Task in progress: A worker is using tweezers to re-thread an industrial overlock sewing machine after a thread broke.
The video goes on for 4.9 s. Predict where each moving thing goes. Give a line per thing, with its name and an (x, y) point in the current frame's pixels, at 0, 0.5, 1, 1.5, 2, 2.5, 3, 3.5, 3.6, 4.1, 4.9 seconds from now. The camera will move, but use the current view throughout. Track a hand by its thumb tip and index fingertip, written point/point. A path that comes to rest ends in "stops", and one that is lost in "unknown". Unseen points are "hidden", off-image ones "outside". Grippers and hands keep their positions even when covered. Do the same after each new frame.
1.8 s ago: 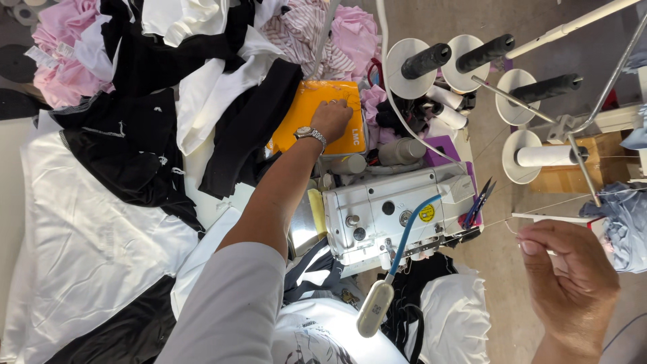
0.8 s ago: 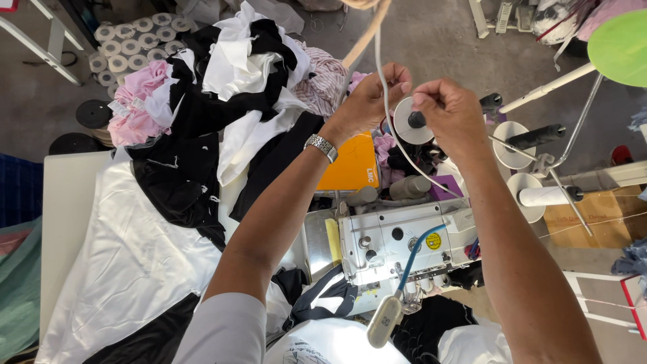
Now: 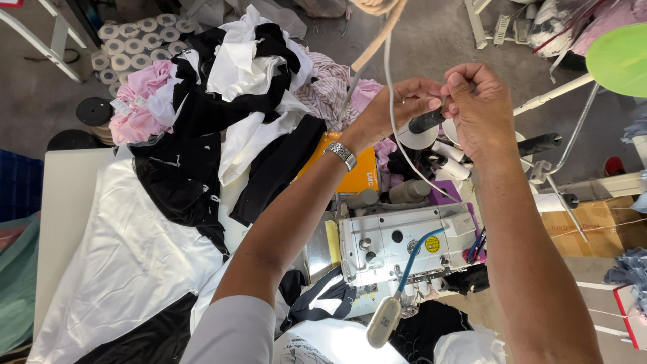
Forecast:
thin black sewing thread: (443, 96) (444, 90) (442, 97) (447, 90) (496, 49) outside outside outside outside outside outside
left hand: (443, 108)/(449, 101) (448, 97)/(451, 99) (440, 95)/(441, 102) (443, 87)/(432, 111) (486, 40)/(473, 68) outside outside outside outside outside outside
right hand: (449, 81)/(449, 83) (454, 82)/(450, 83) (449, 103)/(450, 102) (452, 97)/(454, 95) (527, 61)/(518, 63) outside outside outside outside outside outside

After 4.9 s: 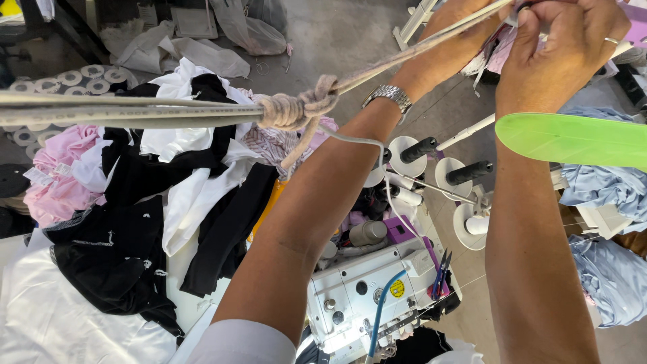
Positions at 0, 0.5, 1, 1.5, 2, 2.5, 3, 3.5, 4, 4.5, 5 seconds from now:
thin black sewing thread: (481, 56) (458, 82) (373, 163) (303, 220) (388, 265) (441, 250) (438, 231) (436, 210) (422, 192) (416, 152) (394, 159)
left hand: (517, 4)/(510, 21) (391, 64)/(397, 70) (322, 207)/(328, 206) (262, 266)/(264, 261) (385, 286)/(380, 251) (419, 251)/(432, 252) (420, 248)/(436, 251) (421, 225)/(432, 227) (425, 202)/(425, 210) (409, 203)/(414, 205) (342, 220)/(360, 215)
right hand: (531, 9)/(535, 28) (510, 76)/(516, 67) (429, 127)/(426, 116) (445, 197)/(429, 193) (398, 274)/(386, 275) (482, 257)/(468, 266) (452, 236)/(444, 251) (467, 213)/(456, 223) (427, 211)/(418, 224) (466, 82)/(459, 86) (450, 114)/(439, 127)

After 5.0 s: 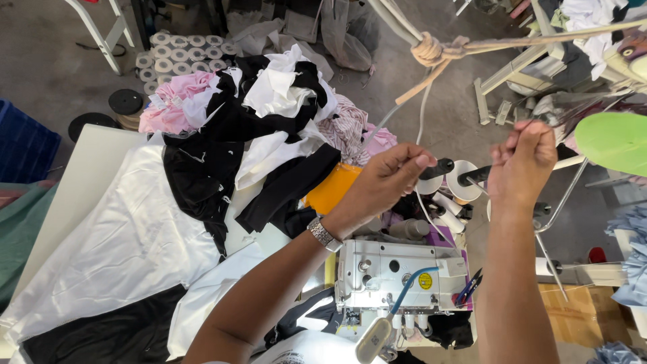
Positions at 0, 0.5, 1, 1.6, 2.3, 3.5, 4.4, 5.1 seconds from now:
thin black sewing thread: (475, 145) (464, 156) (452, 178) (474, 132) (450, 176) (436, 212) (453, 180) (441, 191)
left hand: (425, 168)/(438, 173) (404, 171)/(413, 178) (402, 187)/(409, 193) (402, 189)/(406, 196) (379, 186)/(381, 186) (438, 204)/(439, 204) (435, 161)/(440, 164) (445, 194)/(448, 197)
right hand: (532, 128)/(519, 136) (531, 147)/(514, 153) (511, 176)/(498, 182) (572, 60)/(561, 64) (520, 184)/(514, 191) (440, 230)/(430, 226) (462, 211)/(470, 200) (441, 204)/(434, 201)

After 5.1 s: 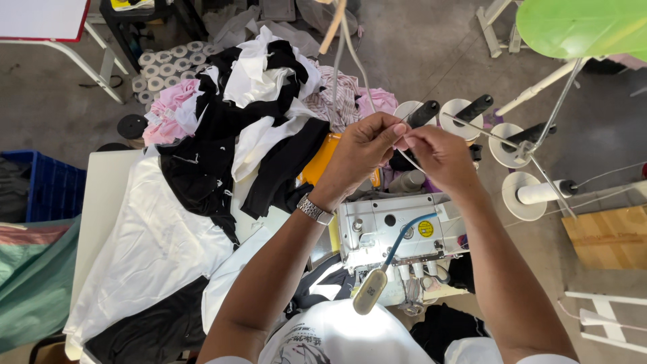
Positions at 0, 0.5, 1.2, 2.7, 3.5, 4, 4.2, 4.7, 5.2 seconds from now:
thin black sewing thread: (406, 131) (413, 123) (432, 122) (445, 118) (444, 106) (443, 101) (447, 102) (443, 104) (478, 42)
left hand: (404, 132)/(409, 135) (396, 136)/(402, 138) (422, 133)/(420, 140) (437, 130)/(441, 134) (438, 115)/(436, 126) (440, 90)/(448, 94) (438, 97)/(450, 87) (417, 136)/(421, 119) outside
right hand: (414, 146)/(406, 144) (432, 126)/(429, 126) (449, 119)/(446, 125) (462, 110)/(456, 118) (455, 110)/(449, 117) (448, 112)/(447, 109) (452, 106)/(450, 109) (467, 89)/(462, 98) (452, 131)/(466, 108)

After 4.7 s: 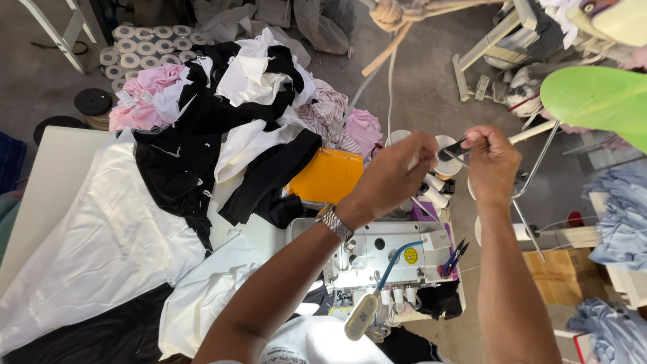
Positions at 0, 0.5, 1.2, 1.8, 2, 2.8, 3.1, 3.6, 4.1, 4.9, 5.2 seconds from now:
thin black sewing thread: (453, 142) (497, 93) (532, 111) (463, 195) (414, 197) (405, 198) (406, 188) (397, 230) (317, 179) (414, 207) (415, 211)
left hand: (429, 169)/(437, 153) (515, 56)/(528, 29) (578, 17)/(581, 24) (438, 233)/(442, 241) (340, 260)/(347, 264) (392, 211)/(403, 218) (357, 175)/(372, 176) (378, 235)/(387, 245) (175, 165)/(175, 169) (400, 212)/(411, 211) (390, 224)/(401, 223)
right hand: (473, 131)/(466, 138) (462, 169)/(474, 149) (477, 223)/(473, 213) (502, 196)/(481, 175) (498, 169)/(476, 154) (413, 200)/(410, 173) (451, 198)/(437, 208) (407, 214)/(392, 229) (449, 206)/(435, 203) (429, 210)/(421, 211) (455, 200)/(437, 204)

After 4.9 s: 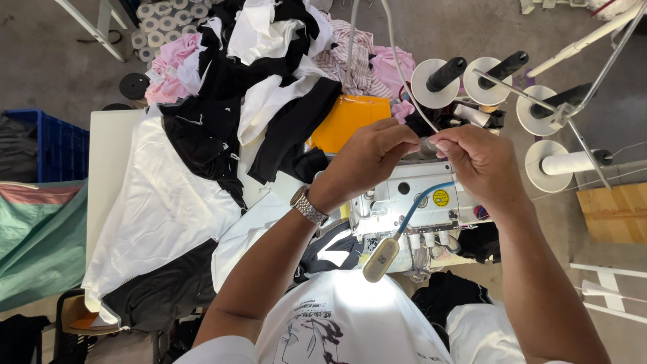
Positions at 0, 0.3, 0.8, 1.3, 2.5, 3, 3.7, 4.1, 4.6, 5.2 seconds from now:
thin black sewing thread: (427, 144) (431, 148) (446, 136) (452, 136) (468, 117) (486, 80) (487, 78) (485, 78) (488, 79) (440, 200)
left hand: (412, 151)/(424, 148) (405, 166)/(417, 163) (421, 155)/(430, 121) (446, 138)/(455, 141) (452, 125)/(455, 138) (475, 96)/(474, 87) (481, 91)/(483, 82) (484, 90)/(486, 81) (489, 92)/(488, 97) (436, 209)/(437, 210)
right hand: (444, 145)/(435, 147) (476, 130)/(456, 137) (465, 137)/(452, 114) (461, 144)/(452, 117) (488, 118)/(482, 125) (516, 76)/(508, 87) (510, 80)/(505, 88) (502, 81)/(499, 86) (504, 79)/(500, 77) (442, 210)/(442, 198)

